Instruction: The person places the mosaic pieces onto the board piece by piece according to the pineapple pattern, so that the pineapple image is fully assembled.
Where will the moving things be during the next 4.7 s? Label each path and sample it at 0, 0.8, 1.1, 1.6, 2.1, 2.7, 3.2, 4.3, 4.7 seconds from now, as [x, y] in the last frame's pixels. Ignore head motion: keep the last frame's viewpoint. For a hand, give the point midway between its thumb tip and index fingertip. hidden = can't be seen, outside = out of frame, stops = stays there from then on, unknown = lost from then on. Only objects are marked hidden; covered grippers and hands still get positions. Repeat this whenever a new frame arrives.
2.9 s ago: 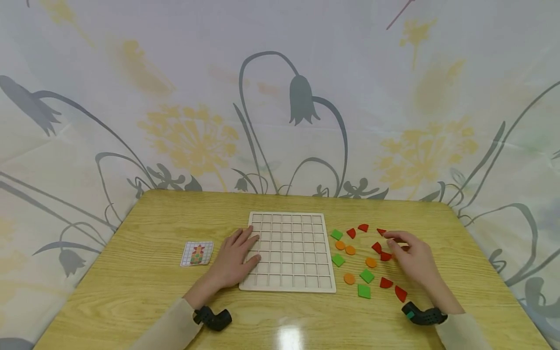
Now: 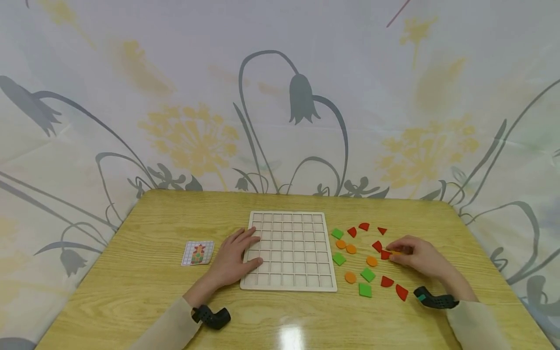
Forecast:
red triangle piece: [382, 230] [383, 232] [387, 232] [360, 221] [309, 221] [288, 223] stops
right hand: [388, 252] [384, 233] [387, 234] [359, 220] [310, 222] [289, 221] [288, 224] [290, 223] [310, 217]

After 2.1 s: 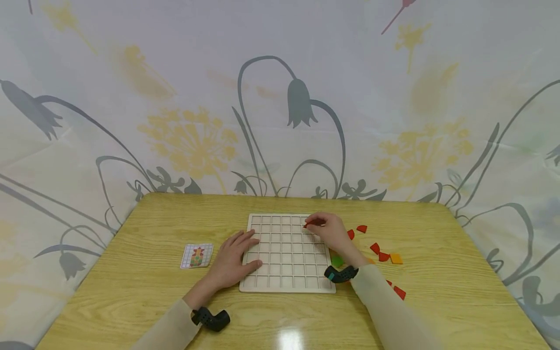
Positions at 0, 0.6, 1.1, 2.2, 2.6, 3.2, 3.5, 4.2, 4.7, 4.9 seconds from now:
red triangle piece: [307, 224] [286, 226] stops
right hand: [308, 224] [287, 223] [286, 226] [288, 225] [308, 219] [374, 230] [394, 244] [394, 255] [395, 251] [392, 246]

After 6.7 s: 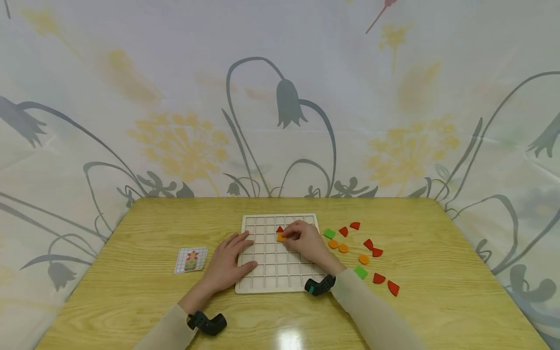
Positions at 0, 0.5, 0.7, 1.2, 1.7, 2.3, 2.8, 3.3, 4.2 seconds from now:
right hand: [285, 239] [285, 239] [284, 239] [284, 239] [284, 238] [291, 228] [345, 219] [359, 223] [359, 226]

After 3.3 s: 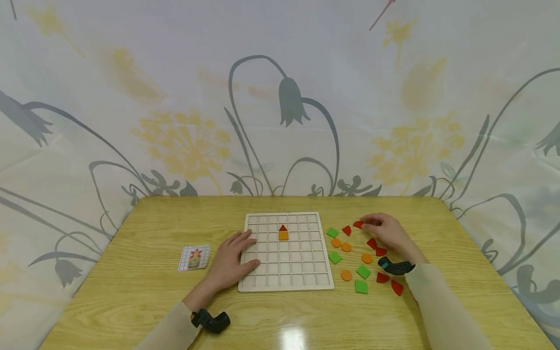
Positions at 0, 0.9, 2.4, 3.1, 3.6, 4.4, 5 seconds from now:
red quarter-circle piece: [359, 225] [359, 226] [339, 221] [296, 230] [294, 232] stops
right hand: [363, 222] [363, 225] [340, 220] [297, 230] [295, 230] [294, 233] [294, 235]

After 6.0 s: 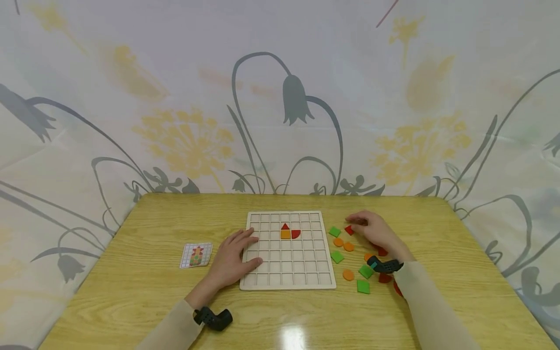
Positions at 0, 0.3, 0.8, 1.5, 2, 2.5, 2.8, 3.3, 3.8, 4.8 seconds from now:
red quarter-circle piece: [350, 229] [350, 229] [351, 230] [352, 228] [339, 224] [306, 223] [285, 229] [276, 234] stops
right hand: [350, 222] [351, 225] [351, 229] [351, 222] [341, 222] [307, 225] [288, 231] [278, 236] stops

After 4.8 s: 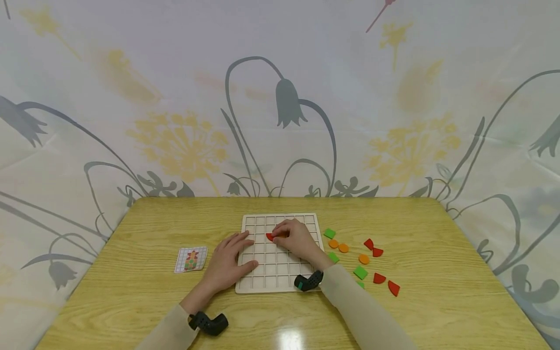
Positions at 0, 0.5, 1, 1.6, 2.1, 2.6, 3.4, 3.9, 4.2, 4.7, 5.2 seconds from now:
orange round piece: [344, 248] [344, 248] [344, 248] [344, 248] [344, 248] [344, 248] [349, 234] [333, 234] [315, 239] [288, 247] [283, 248]
right hand: [274, 238] [287, 222] [285, 229] [329, 226] [346, 241] [344, 247] [349, 230] [332, 233] [315, 238] [289, 246] [284, 249]

